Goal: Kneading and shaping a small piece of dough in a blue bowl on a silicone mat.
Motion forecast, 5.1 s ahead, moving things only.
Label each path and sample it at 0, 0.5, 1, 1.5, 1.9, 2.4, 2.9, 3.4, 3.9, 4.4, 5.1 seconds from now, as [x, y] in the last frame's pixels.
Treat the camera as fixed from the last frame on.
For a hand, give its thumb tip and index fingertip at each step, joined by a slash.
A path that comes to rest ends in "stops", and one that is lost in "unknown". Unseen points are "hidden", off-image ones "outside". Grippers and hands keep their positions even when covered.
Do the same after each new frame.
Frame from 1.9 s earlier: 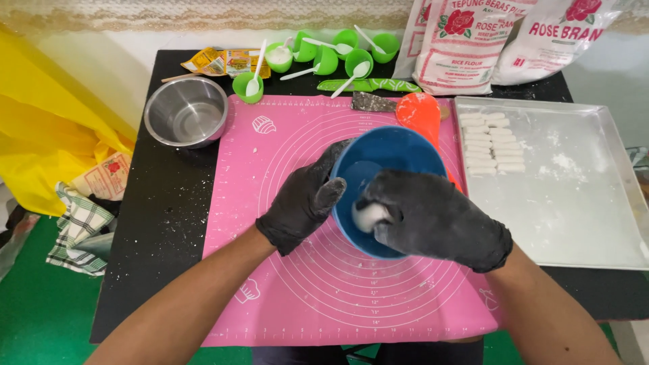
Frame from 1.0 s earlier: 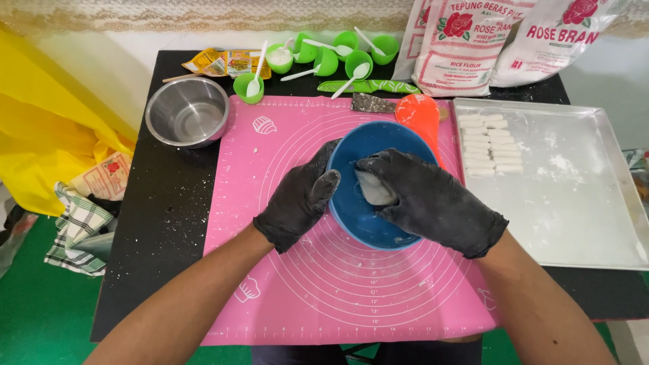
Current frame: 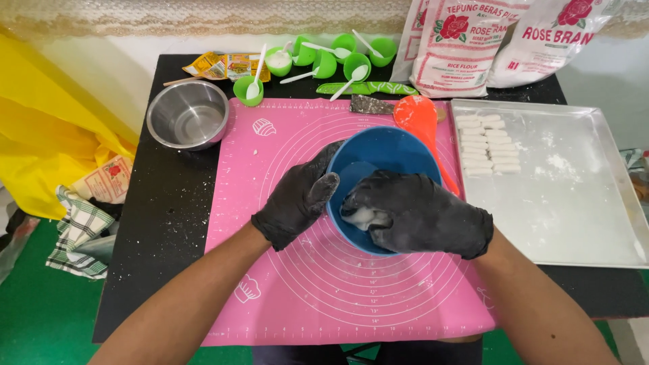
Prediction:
blue plastic bowl: [383, 192] [374, 180] [402, 207] stops
white dough piece: [367, 215] [377, 163] [422, 154] [432, 99] [417, 54] [454, 97] [481, 116] [414, 105] [446, 130] [422, 67] [433, 84]
left hand: [338, 173]/[349, 173] [333, 159]/[330, 151] [328, 97]/[334, 41] [400, 88]/[432, 25] [438, 72]/outside [452, 75]/outside [454, 91]/[464, 5] [448, 84]/[449, 29] [436, 86]/[458, 62] [409, 33]/outside [421, 20]/[437, 4]
right hand: [361, 227]/[343, 190] [371, 209]/[371, 130] [397, 192]/[413, 111] [430, 141]/[491, 35] [484, 62]/outside [512, 61]/[480, 38] [500, 101]/[458, 80] [463, 80]/[464, 30] [482, 52]/[490, 93] [434, 75]/[434, 5] [419, 93]/[436, 38]

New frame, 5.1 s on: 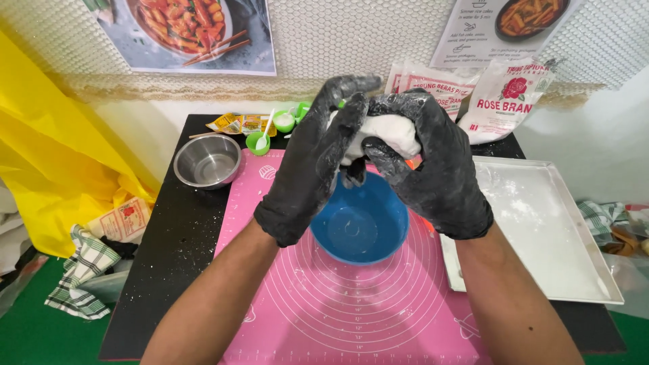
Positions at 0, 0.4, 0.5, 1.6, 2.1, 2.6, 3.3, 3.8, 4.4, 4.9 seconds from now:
white dough piece: [379, 136] [374, 126] [379, 130] [392, 134] [373, 127] [384, 130] [403, 138] [413, 141] [416, 139] [436, 124]
white dough piece: hidden hidden hidden hidden hidden hidden [346, 130] [352, 132] [352, 130] [328, 116]
left hand: [360, 99]/[378, 89] [368, 110]/[362, 72] [365, 111]/[364, 78] [352, 146]/[356, 102] [362, 99]/[358, 74] [368, 110]/[363, 75] [378, 127]/[366, 81] [384, 136]/[379, 85] [381, 131]/[371, 82] [361, 113]/[362, 85]
right hand: [374, 142]/[380, 108] [377, 138]/[375, 101] [378, 140]/[378, 107] [376, 141]/[397, 103] [372, 142]/[384, 100] [377, 140]/[383, 116] [372, 159]/[382, 119] [381, 153]/[391, 129] [385, 150]/[395, 126] [392, 130]/[406, 124]

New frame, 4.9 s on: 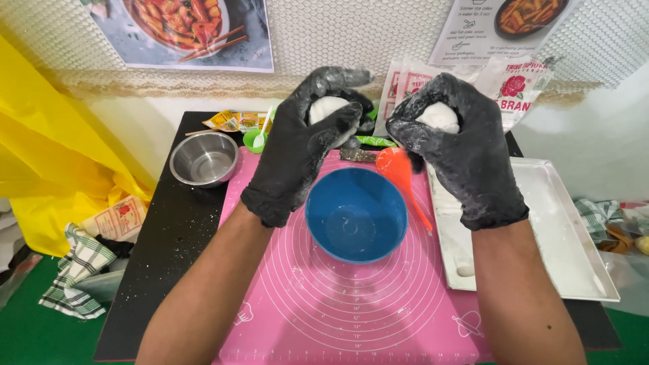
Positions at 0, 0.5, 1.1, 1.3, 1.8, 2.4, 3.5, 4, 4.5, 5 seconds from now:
white dough piece: [437, 120] [418, 136] [401, 118] [422, 133] [431, 146] [440, 159] [347, 147] [346, 154] [346, 161] hidden
white dough piece: [328, 112] [322, 129] [328, 111] [322, 133] [341, 145] [361, 170] [342, 219] [342, 219] [342, 219] hidden
left hand: [361, 109]/[362, 80] [356, 92]/[343, 144] [324, 77]/[335, 87] [311, 80]/[342, 121] [350, 92]/[353, 139] [379, 174]/[377, 175] [326, 85]/[365, 105] [389, 139]/[389, 105] [327, 99]/[363, 119] [376, 155]/[388, 145]
right hand: [392, 127]/[406, 120] [371, 144]/[393, 139] [412, 99]/[391, 83] [434, 90]/[400, 113] [411, 125]/[414, 105] [437, 111]/[446, 157] [343, 158]/[329, 101] [364, 156]/[347, 86] [414, 118]/[376, 93] [353, 184]/[320, 109]

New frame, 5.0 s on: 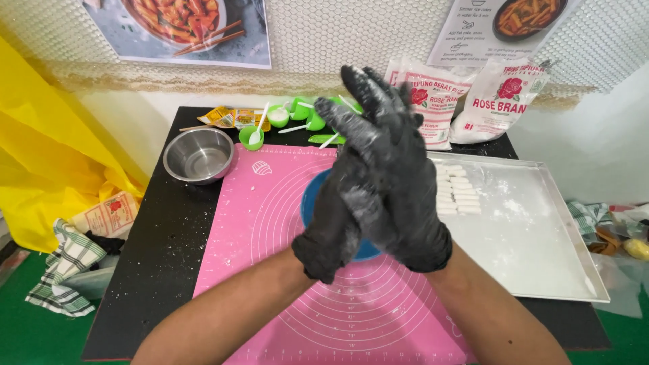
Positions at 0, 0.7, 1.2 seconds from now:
left hand: [374, 156]/[386, 146] [381, 147]/[394, 118] [294, 193]/[361, 111]
right hand: [351, 184]/[319, 108] [322, 208]/[298, 143] [312, 234]/[288, 158]

